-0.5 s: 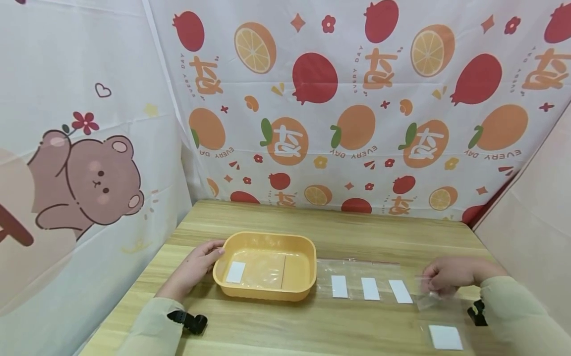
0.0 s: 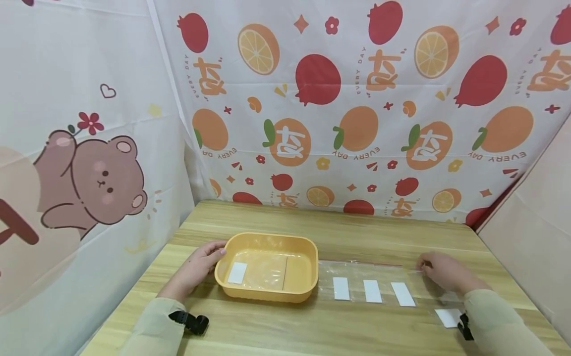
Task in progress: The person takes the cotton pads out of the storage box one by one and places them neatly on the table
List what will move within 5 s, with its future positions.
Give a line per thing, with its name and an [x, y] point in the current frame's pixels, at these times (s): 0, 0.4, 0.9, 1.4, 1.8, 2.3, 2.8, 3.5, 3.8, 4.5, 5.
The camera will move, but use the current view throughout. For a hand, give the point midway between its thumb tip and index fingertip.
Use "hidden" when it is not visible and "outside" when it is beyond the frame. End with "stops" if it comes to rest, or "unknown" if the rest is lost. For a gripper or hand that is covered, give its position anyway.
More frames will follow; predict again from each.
right hand: [407, 271] [405, 282] [399, 280] [398, 277] [391, 270] [342, 256] [297, 251] [253, 263] [237, 266] [267, 277] [268, 278]

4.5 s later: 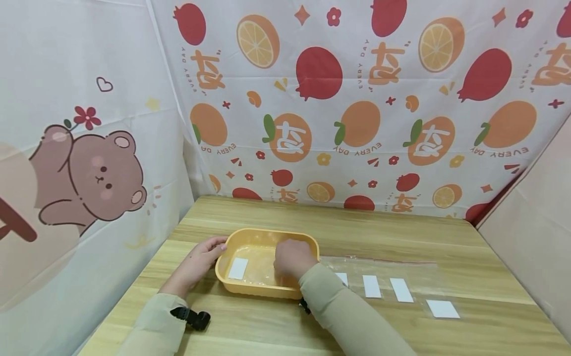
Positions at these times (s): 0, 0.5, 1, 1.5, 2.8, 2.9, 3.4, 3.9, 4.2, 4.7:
clear zip bag with white cotton pad: [257, 269] [258, 273] [253, 261] [289, 250] [381, 273] [400, 276] [487, 328] [496, 313] [481, 297] [472, 293]
right hand: [268, 273] [268, 273] [250, 251] [264, 226] [370, 243] [383, 248] [461, 297] [465, 283] [443, 269] [433, 263]

